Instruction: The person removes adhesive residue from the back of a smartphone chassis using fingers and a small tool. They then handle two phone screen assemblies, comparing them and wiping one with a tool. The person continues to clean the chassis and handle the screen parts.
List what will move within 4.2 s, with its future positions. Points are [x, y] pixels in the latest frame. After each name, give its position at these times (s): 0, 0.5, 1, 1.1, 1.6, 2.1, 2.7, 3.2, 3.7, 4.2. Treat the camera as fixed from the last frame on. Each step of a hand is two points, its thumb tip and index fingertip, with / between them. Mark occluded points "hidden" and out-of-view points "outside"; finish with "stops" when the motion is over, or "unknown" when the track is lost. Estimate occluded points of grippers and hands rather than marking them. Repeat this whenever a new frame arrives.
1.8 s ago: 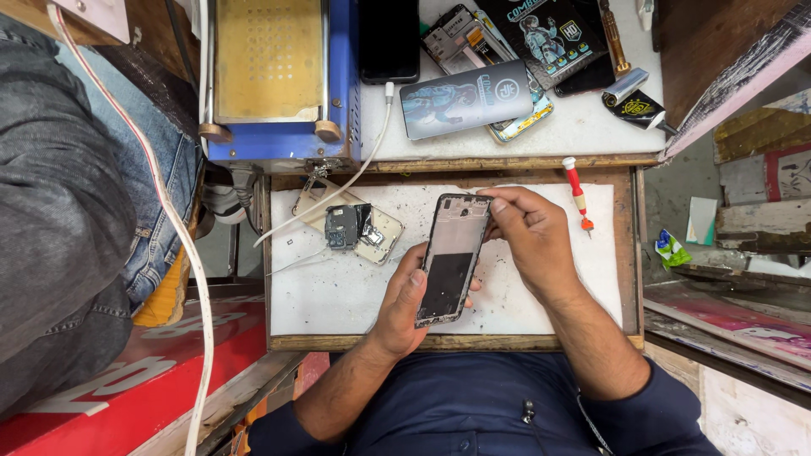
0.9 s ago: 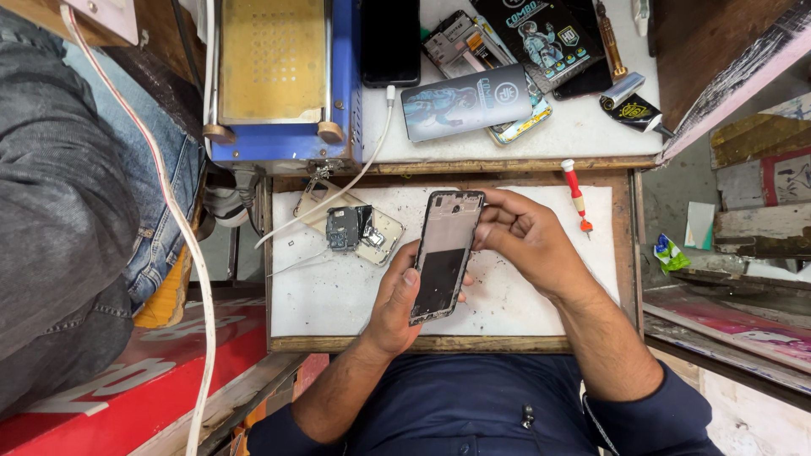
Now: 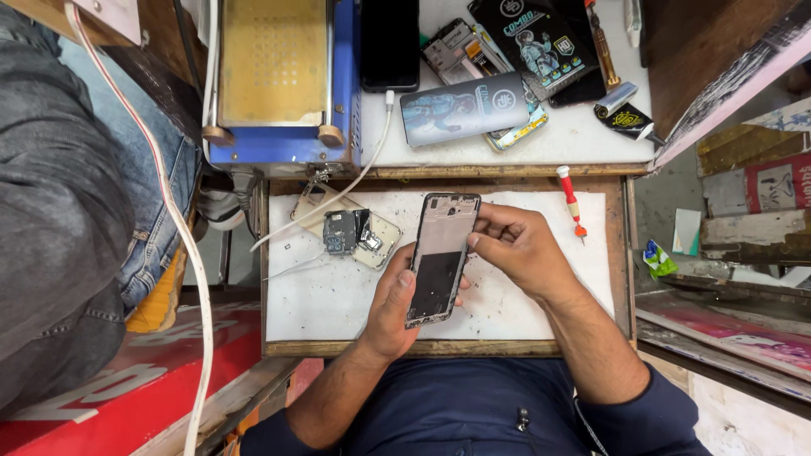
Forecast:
smartphone chassis: [441, 257] [439, 253] [442, 252] [438, 247] [438, 246] [451, 244] [466, 253] [416, 229] [442, 236] [438, 238]
left hand: [406, 272]/[440, 245] [406, 267]/[438, 239] [407, 267]/[438, 238] [404, 264]/[437, 234] [408, 269]/[436, 236] [433, 287]/[440, 241] [462, 301]/[456, 252] [393, 259]/[413, 220] [420, 282]/[437, 234] [416, 273]/[434, 230]
right hand: [471, 241]/[457, 216] [469, 239]/[456, 207] [471, 237]/[458, 206] [469, 245]/[455, 209] [469, 243]/[459, 235] [468, 242]/[461, 232] [469, 247]/[478, 239] [471, 270]/[471, 272] [465, 225]/[458, 222] [463, 225]/[459, 215]

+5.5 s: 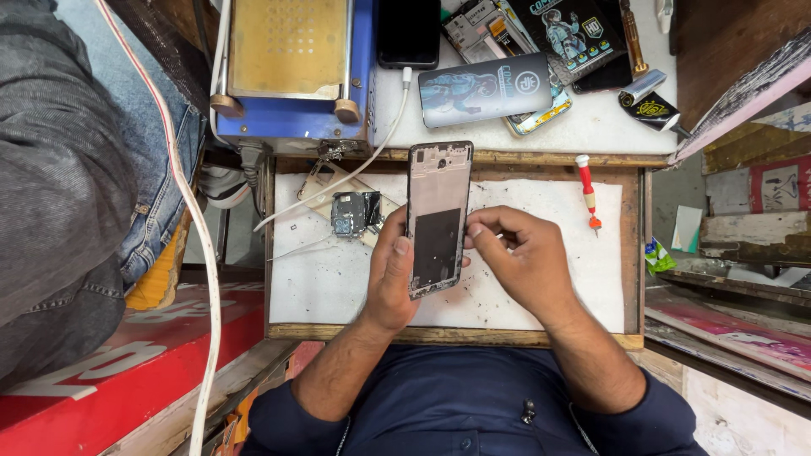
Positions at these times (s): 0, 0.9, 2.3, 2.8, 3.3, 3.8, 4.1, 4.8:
smartphone chassis: [437, 218] [446, 218] [434, 207] [410, 201] [453, 212] [442, 207] [423, 207] [470, 222]
left hand: [403, 240]/[432, 204] [425, 262]/[436, 215] [423, 240]/[419, 196] [394, 231]/[399, 183] [444, 272]/[437, 213] [437, 259]/[433, 206] [412, 246]/[414, 195] [463, 285]/[456, 225]
right hand: [475, 228]/[467, 222] [475, 226]/[468, 225] [478, 245]/[480, 244] [621, 224]/[603, 236] [468, 231]/[471, 215] [489, 220]/[492, 218] [559, 208]/[552, 212] [478, 241]/[480, 231]

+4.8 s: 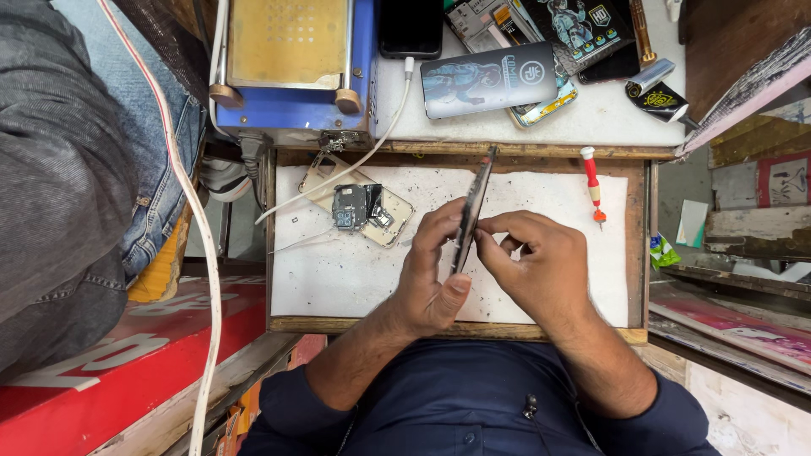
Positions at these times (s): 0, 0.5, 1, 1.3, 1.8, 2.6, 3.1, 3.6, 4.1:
smartphone chassis: [473, 215] [463, 217] [415, 193] [429, 205] [459, 216] [460, 220] [457, 213] [460, 218] [485, 219]
left hand: [465, 279]/[458, 218] [465, 279]/[449, 217] [378, 222]/[420, 171] [381, 223]/[456, 194] [410, 234]/[457, 195] [425, 232]/[452, 205] [424, 215]/[456, 193] [430, 215]/[467, 204] [446, 232]/[467, 205]
right hand: [481, 234]/[483, 224] [485, 240]/[486, 240] [520, 272]/[514, 257] [489, 265]/[470, 254] [500, 263]/[488, 268] [506, 261]/[494, 265] [497, 264]/[486, 256] [491, 278]/[484, 263] [516, 238]/[502, 214]

